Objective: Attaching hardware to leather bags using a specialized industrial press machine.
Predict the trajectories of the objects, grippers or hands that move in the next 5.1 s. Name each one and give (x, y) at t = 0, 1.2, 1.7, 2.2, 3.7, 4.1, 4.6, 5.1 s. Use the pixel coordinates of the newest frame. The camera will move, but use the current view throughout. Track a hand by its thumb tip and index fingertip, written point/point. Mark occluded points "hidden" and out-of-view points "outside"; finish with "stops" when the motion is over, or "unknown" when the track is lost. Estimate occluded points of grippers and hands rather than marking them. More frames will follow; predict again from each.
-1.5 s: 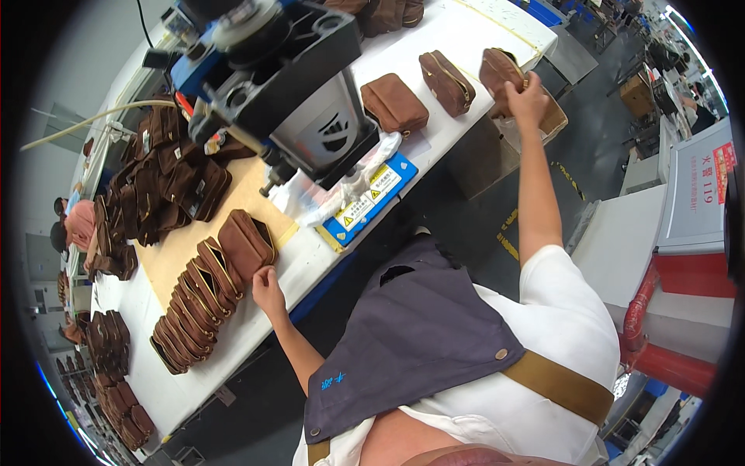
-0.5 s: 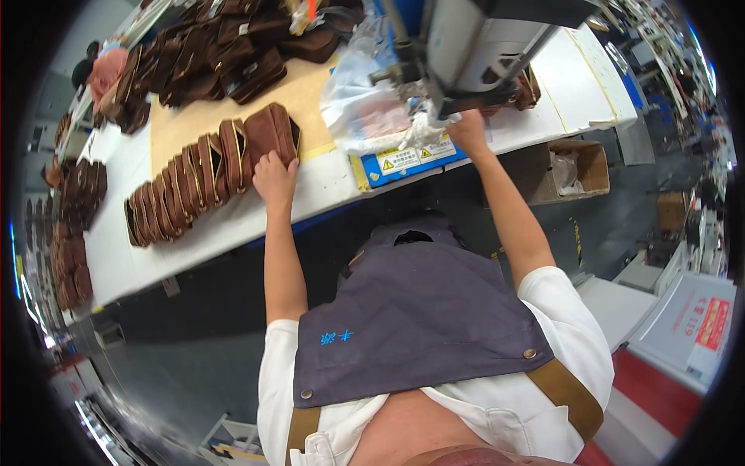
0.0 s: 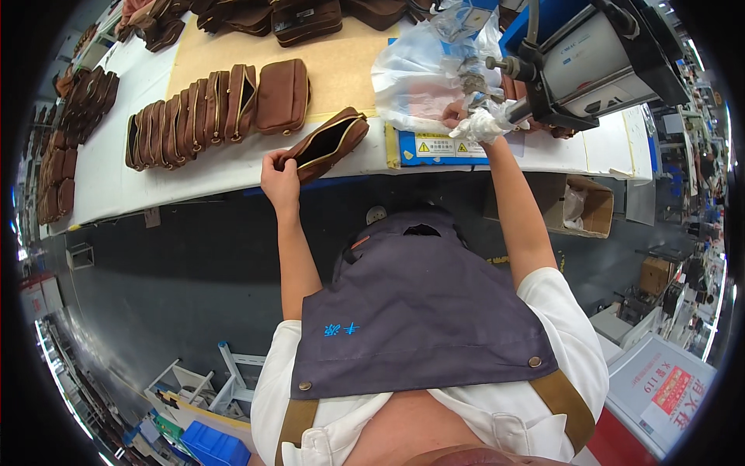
brown leather zip pouch: (326, 144) (320, 133) (316, 134) (314, 142) (317, 142) (316, 140) (346, 135) (359, 142)
small gold zipper pull: hidden hidden hidden hidden hidden outside (462, 177) (396, 146)
left hand: (287, 157)/(282, 150) (364, 137)/(350, 133) (364, 130)/(362, 124) (362, 137)/(363, 134) (364, 139)/(364, 136) (356, 135)/(353, 134) (374, 134)/(366, 134) (394, 150)/(386, 138)

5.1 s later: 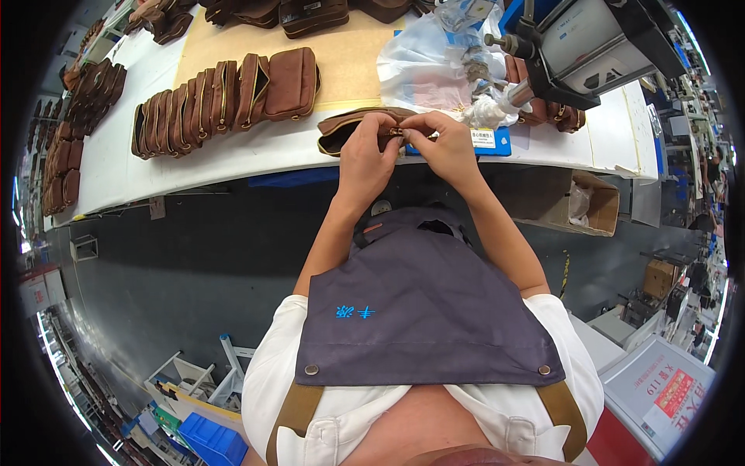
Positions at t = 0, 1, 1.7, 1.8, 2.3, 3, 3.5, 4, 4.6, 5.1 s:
brown leather zip pouch: (363, 129) (498, 164) (486, 143) (486, 143) (490, 141) (607, 122) (583, 107) (584, 121) (584, 121) hidden
brown leather zip pouch: (292, 83) (292, 83) (292, 83) (292, 83) (292, 83) (294, 76) (297, 122) (317, 109) (323, 121) (320, 118)
small gold zipper pull: (400, 133) (496, 137) (496, 119) hidden hidden hidden hidden hidden hidden hidden
left hand: (399, 137)/(391, 125) (492, 136)/(484, 132) (494, 95)/(488, 103) (493, 96)/(489, 103) (486, 103)/(481, 100) (291, 103)/(285, 90) (261, 140)/(266, 135) (307, 124)/(298, 118) (321, 137)/(323, 126) (328, 130)/(323, 122)
right hand: (409, 131)/(405, 122) (492, 159)/(500, 146) (500, 127)/(493, 105) (500, 127)/(493, 106) (489, 135)/(506, 117) (606, 135)/(623, 140) (580, 126)/(591, 123) (518, 111)/(522, 104) (438, 117)/(441, 114) (537, 91)/(527, 80)

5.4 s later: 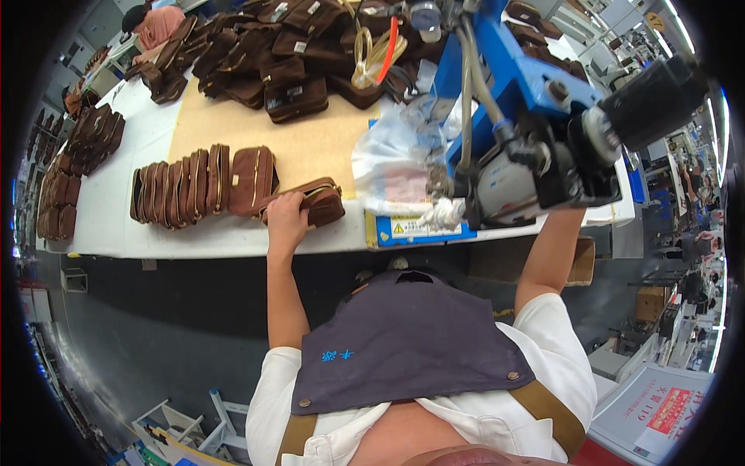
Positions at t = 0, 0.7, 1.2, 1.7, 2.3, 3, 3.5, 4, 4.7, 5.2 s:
brown leather zip pouch: (307, 204) (308, 197) (307, 195) (308, 199) (302, 210) (300, 221) (306, 234) (309, 248) (454, 280) (452, 256)
small gold zipper pull: hidden hidden hidden hidden hidden hidden (353, 223) (349, 243) (454, 233) hidden
left hand: (307, 208)/(302, 202) (306, 206)/(302, 199) (305, 205)/(301, 199) (317, 204)/(307, 192) (324, 203)/(315, 201) (343, 225)/(335, 216) (343, 235)/(343, 226) (345, 247)/(346, 238) (450, 233)/(443, 228) (451, 190)/(447, 194)
right hand: (594, 97)/(581, 79) outside outside outside outside (483, 229)/(480, 231) (355, 227)/(354, 222) (355, 246)/(353, 228) (452, 254)/(460, 228) (456, 221)/(456, 199)

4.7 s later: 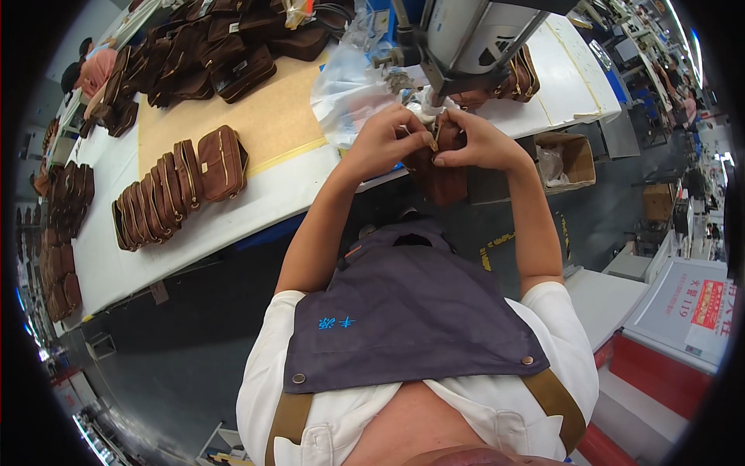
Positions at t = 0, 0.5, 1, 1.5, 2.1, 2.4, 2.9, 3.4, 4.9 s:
brown leather zip pouch: hidden hidden hidden (499, 66) (499, 66) (499, 66) (490, 64) (487, 62) (486, 54)
brown leather zip pouch: (524, 75) (524, 75) (524, 75) (524, 75) (524, 75) (524, 75) (512, 64) (509, 62) (498, 49)
brown leather zip pouch: (440, 163) (430, 145) (426, 147) (479, 164) (560, 81) (537, 74) (528, 59) (526, 55) (509, 43)
brown leather zip pouch: (471, 97) (471, 97) (471, 97) (471, 97) (460, 78) (449, 82) (444, 59) (439, 52) (436, 52)
brown leather zip pouch: hidden hidden hidden (482, 65) (482, 65) (482, 65) (473, 59) (467, 61) (475, 59)
left hand: (429, 140)/(421, 139) (418, 101)/(415, 107) (414, 103)/(413, 109) (400, 162)/(396, 167) (441, 87)/(431, 77) (432, 89)/(412, 79) (456, 67)/(459, 58) (449, 59)/(445, 47) (208, 176)/(180, 169)
right hand: (439, 163)/(440, 135) (433, 129)/(426, 111) (432, 127)/(420, 113) (481, 188)/(476, 163) (554, 108)/(558, 99) (528, 87)/(531, 91) (509, 69)/(505, 63) (505, 65)/(504, 52) (431, 116)/(431, 113)

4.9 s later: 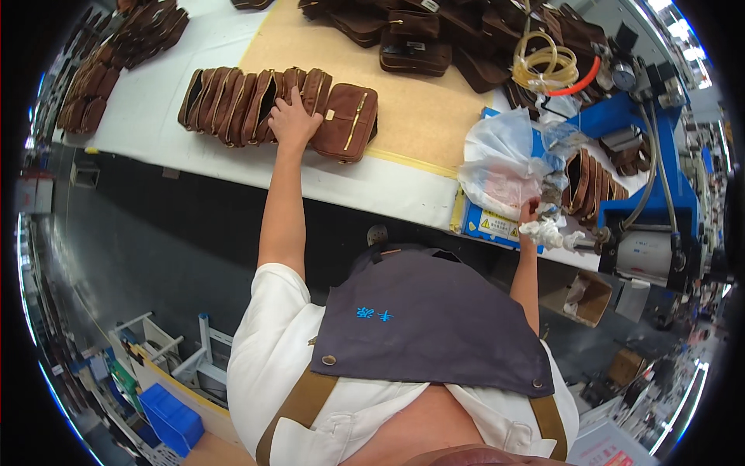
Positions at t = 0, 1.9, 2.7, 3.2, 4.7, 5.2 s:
brown leather zip pouch: (292, 98) (428, 175) (450, 168) (457, 167) (430, 206) (426, 209)
left hand: (317, 117)/(293, 89) (428, 181)/(422, 165) (436, 194)/(439, 179) (446, 193)/(440, 176) (417, 192)/(406, 182) (418, 214)/(439, 197)
right hand: (527, 203)/(528, 199) (680, 146)/(675, 133) (679, 81)/(677, 69) (681, 90)/(678, 74) (449, 236)/(447, 232) (463, 237)/(459, 230)

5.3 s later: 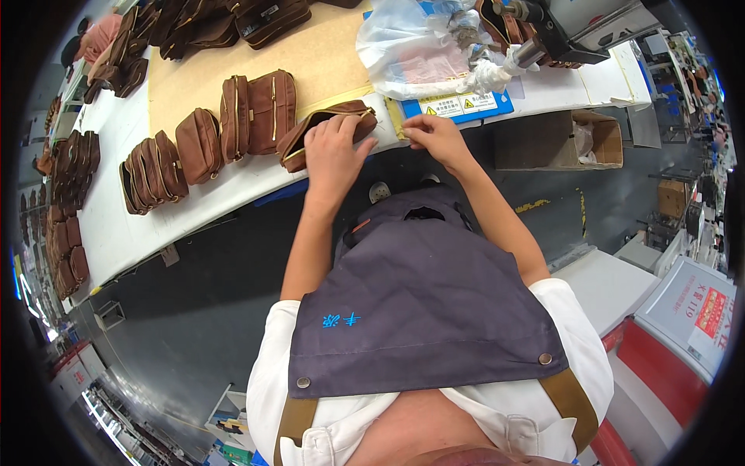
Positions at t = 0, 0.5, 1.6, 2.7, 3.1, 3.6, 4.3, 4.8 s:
brown leather zip pouch: (327, 132) (329, 141) (389, 129) (501, 106) (496, 109) (504, 113) (617, 114) (578, 41)
small gold zipper pull: (400, 130) (378, 115) (427, 125) (497, 82) hidden hidden hidden hidden
left hand: (370, 140)/(363, 120) (374, 141)/(371, 126) (425, 125)/(420, 117) (491, 64)/(487, 70) (491, 65)/(488, 70) (493, 71)/(491, 75) (311, 136)/(293, 120) (310, 146)/(295, 137)
right hand: (407, 130)/(402, 126) (381, 111)/(380, 108) (427, 126)/(425, 105) (502, 95)/(494, 76) (504, 93)/(493, 78) (494, 104)/(508, 79) (618, 103)/(626, 105) (581, 61)/(586, 58)

